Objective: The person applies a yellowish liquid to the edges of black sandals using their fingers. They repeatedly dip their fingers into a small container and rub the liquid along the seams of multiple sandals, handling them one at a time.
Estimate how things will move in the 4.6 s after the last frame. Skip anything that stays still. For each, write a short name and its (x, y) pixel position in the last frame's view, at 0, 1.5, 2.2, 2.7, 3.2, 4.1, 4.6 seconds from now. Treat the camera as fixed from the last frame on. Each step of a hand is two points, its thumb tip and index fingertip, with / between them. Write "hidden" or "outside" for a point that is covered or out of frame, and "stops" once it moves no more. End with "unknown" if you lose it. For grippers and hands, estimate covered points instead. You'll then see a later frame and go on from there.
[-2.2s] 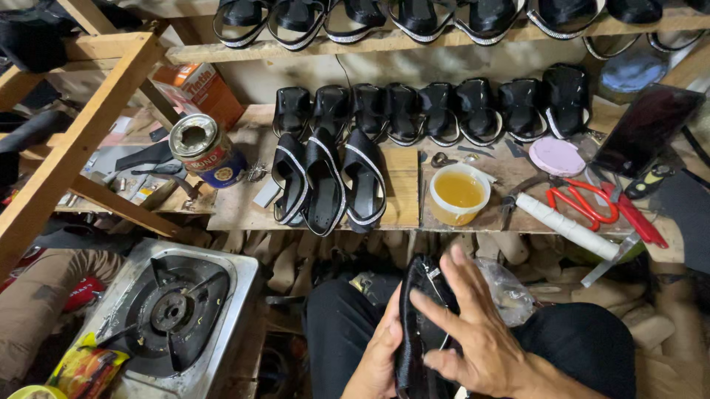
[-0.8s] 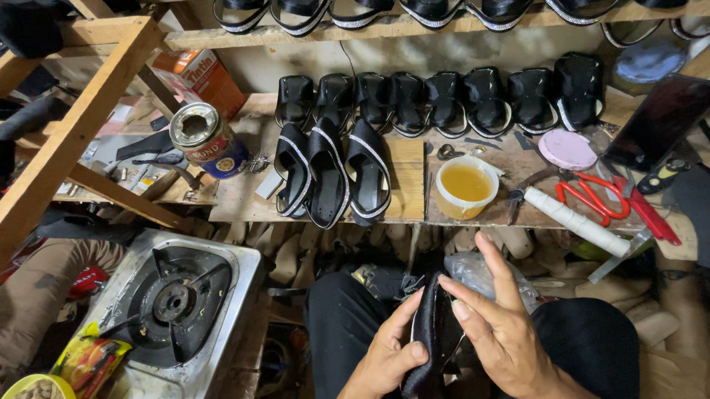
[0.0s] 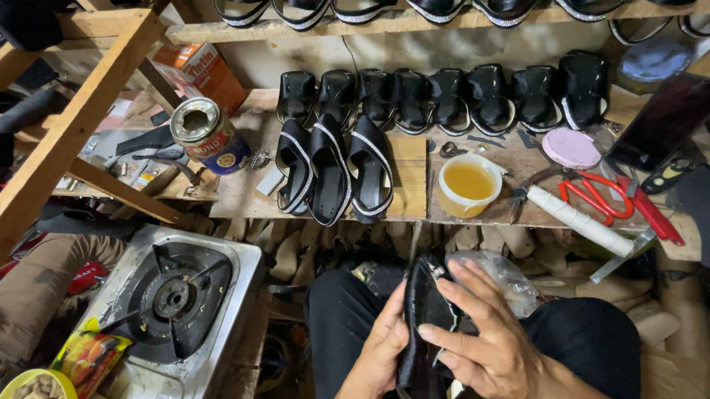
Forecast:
black slingback sandal with rhinestone trim: (426, 327) (409, 320) (416, 314) (422, 319) (421, 317) (403, 306) (419, 307)
left hand: (398, 327)/(420, 277) (391, 310)/(402, 313) (395, 302)/(398, 314) (403, 311)/(406, 317) (404, 307)/(405, 318) (379, 301)/(392, 300) (399, 303)/(407, 298)
right hand: (449, 354)/(431, 329) (456, 215)/(470, 182) (446, 329)/(431, 283) (449, 315)/(437, 288) (451, 316)/(437, 291) (465, 203)/(475, 202) (440, 326)/(426, 290)

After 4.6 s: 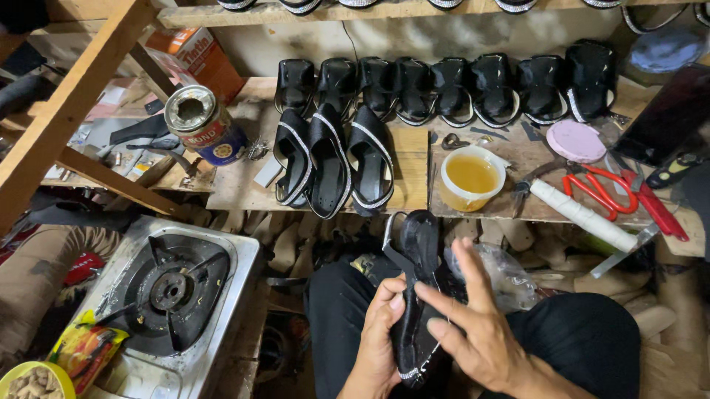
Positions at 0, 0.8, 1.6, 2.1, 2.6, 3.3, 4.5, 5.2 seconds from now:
left hand: (398, 298)/(406, 293) (386, 292)/(402, 288) (383, 288)/(395, 275) (399, 273)/(409, 264) (399, 275)/(413, 268) (378, 274)/(408, 272) (400, 270)/(420, 267) (405, 275)/(432, 282)
right hand: (439, 321)/(426, 285) (446, 288)/(437, 267) (468, 230)/(465, 240) (435, 330)/(416, 297) (433, 339)/(415, 312) (453, 211)/(468, 174) (432, 361)/(416, 336) (429, 374)/(412, 359)

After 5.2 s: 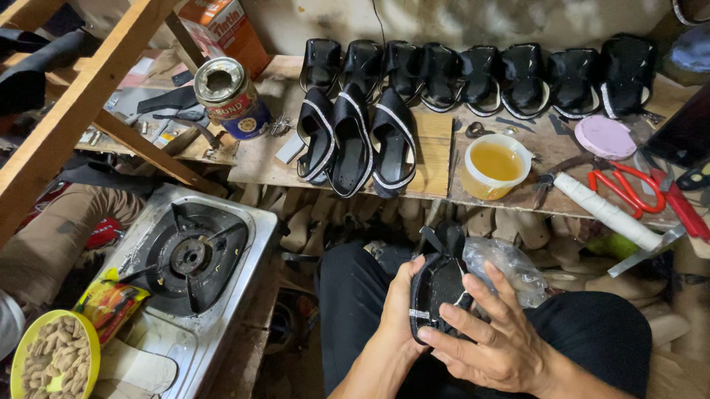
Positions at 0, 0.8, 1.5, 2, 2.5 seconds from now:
black slingback sandal with rhinestone trim: (439, 288) (437, 290) (424, 291) (420, 291) (428, 289)
left hand: (418, 258)/(445, 267) (415, 259)/(443, 265) (401, 283)/(421, 263) (399, 276)/(427, 251) (407, 277)/(435, 252)
right hand: (437, 353)/(422, 337) (445, 353)/(433, 336) (484, 255)/(481, 233) (484, 184)/(498, 169) (468, 275)/(456, 238)

